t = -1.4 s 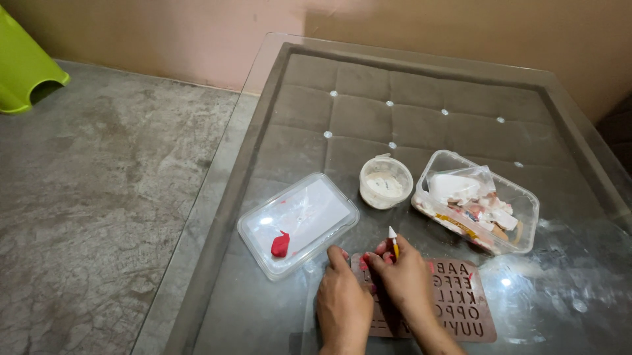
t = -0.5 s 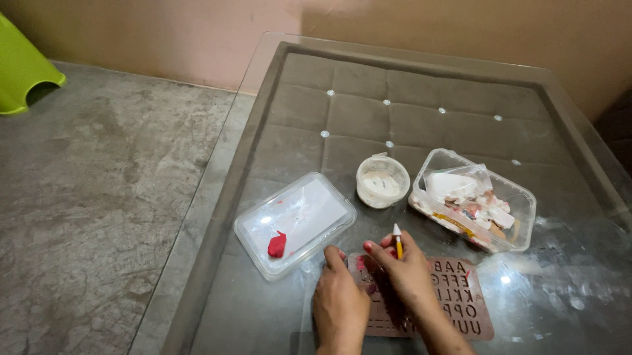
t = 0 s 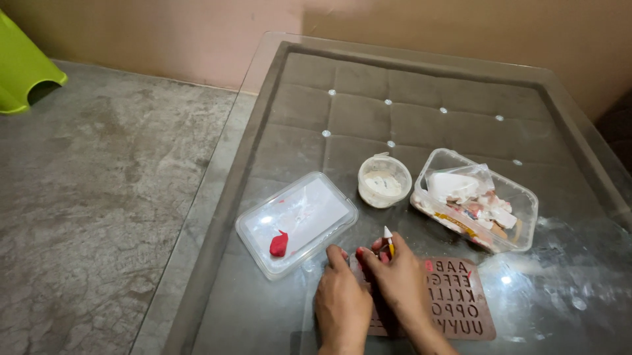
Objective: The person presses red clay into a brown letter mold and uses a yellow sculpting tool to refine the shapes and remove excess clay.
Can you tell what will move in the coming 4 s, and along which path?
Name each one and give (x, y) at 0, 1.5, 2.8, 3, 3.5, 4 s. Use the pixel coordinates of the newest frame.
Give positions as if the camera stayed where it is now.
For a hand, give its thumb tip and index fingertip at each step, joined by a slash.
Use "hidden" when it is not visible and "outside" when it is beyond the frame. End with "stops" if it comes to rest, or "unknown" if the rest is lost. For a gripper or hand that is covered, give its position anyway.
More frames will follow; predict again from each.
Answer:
yellow sculpting tool: (391, 247) (387, 260) (401, 259) (393, 273) (386, 279) (403, 251)
right hand: (365, 251)/(380, 254) (375, 268)/(368, 254) (379, 269)/(373, 256) (381, 278)/(373, 262) (375, 286)/(366, 265) (369, 257)/(383, 253)

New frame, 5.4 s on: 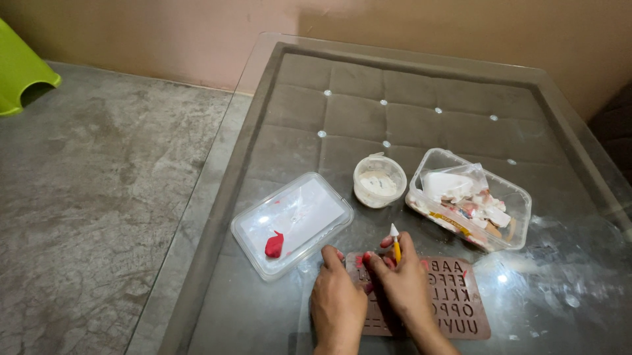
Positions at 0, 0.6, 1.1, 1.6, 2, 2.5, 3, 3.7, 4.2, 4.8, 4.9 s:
yellow sculpting tool: (397, 248) (395, 248) (396, 247) (408, 243) (444, 256) (477, 277) (460, 262) (429, 253) (419, 257) (424, 254) (419, 254)
small piece of red clay: (360, 260) (360, 261) (360, 260) (393, 243) (433, 259) (463, 277) (447, 260) (411, 254) (391, 263) (402, 256) (393, 256)
left hand: (360, 279)/(335, 255) (357, 281)/(335, 257) (359, 277)/(336, 255) (365, 284)/(341, 263) (366, 260)/(365, 247) (387, 266)/(387, 256) (389, 272)/(387, 263) (372, 262)/(380, 259) (375, 264)/(384, 260) (380, 257)/(387, 251) (387, 258)/(393, 255)
right hand: (371, 255)/(386, 249) (368, 256)/(384, 249) (366, 258)/(381, 249) (397, 247)/(393, 245) (435, 259)/(424, 242) (466, 278)/(458, 260) (449, 261)/(442, 268) (413, 255)/(412, 258) (397, 263)/(391, 260) (406, 256)/(401, 253) (402, 256)/(398, 254)

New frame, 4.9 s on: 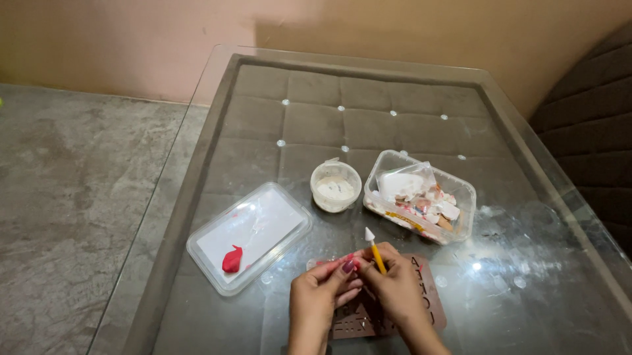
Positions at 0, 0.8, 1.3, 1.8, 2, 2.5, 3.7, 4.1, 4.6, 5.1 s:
yellow sculpting tool: (377, 256) (378, 264) (403, 250) (430, 246) (433, 245) (422, 246) (368, 263) (365, 263) (365, 254) (362, 280)
brown letter mold: (375, 298) (375, 298) (375, 298) (373, 298) (374, 302) (376, 297) (363, 268) stops
small piece of red clay: (353, 260) (348, 264) (373, 250) (403, 243) (403, 244) (396, 247) (347, 279) (344, 281) stops
left hand: (345, 264)/(352, 260) (348, 265)/(360, 270) (332, 261)/(326, 254) (311, 273)/(298, 269) (326, 293)/(297, 276) (331, 307)/(310, 295) (320, 285)/(310, 268) (327, 283)/(322, 271) (337, 285)/(325, 274) (335, 290)/(323, 271)
right hand: (361, 260)/(358, 258) (362, 272)/(353, 261) (378, 249)/(371, 243) (405, 242)/(396, 241) (405, 241)/(394, 242) (399, 247)/(388, 243) (347, 279)/(353, 270) (349, 279)/(354, 265) (363, 266)/(356, 265) (364, 286)/(366, 276)

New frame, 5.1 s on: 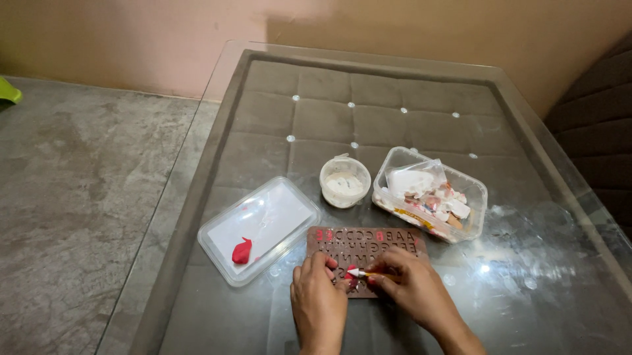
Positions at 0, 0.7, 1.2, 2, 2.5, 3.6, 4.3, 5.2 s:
yellow sculpting tool: (370, 274) (368, 275) (373, 278) (371, 272) (363, 272) (369, 272) (375, 272) (369, 261)
left hand: (343, 284)/(332, 264) (354, 290)/(333, 262) (353, 291)/(332, 263) (353, 291)/(333, 264) (353, 291)/(332, 263) (353, 292)/(333, 266) (349, 292)/(331, 265) (348, 293)/(333, 266)
right hand: (373, 280)/(375, 271) (372, 280)/(373, 271) (373, 285)/(374, 271) (370, 277)/(372, 267) (374, 277)/(370, 271) (370, 277)/(370, 269) (373, 278)/(371, 270) (355, 268)/(360, 253)

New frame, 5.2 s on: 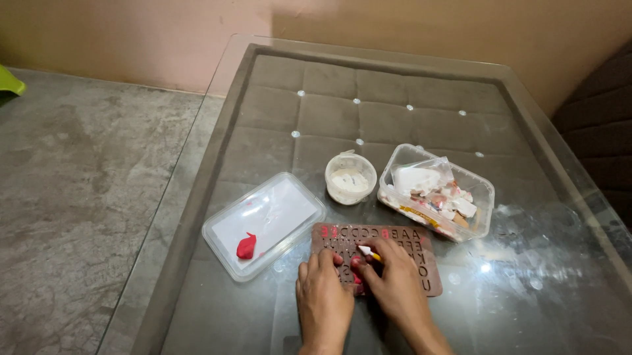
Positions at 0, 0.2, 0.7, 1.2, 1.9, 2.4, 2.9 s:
yellow sculpting tool: (374, 255) (372, 246) (368, 266) (378, 249) (371, 264) (377, 260) (389, 254)
right hand: (360, 262)/(365, 247) (377, 251)/(378, 246) (370, 267)/(377, 262) (379, 260)/(377, 249) (372, 270)/(369, 258) (367, 280)/(374, 266) (369, 260)/(378, 256)

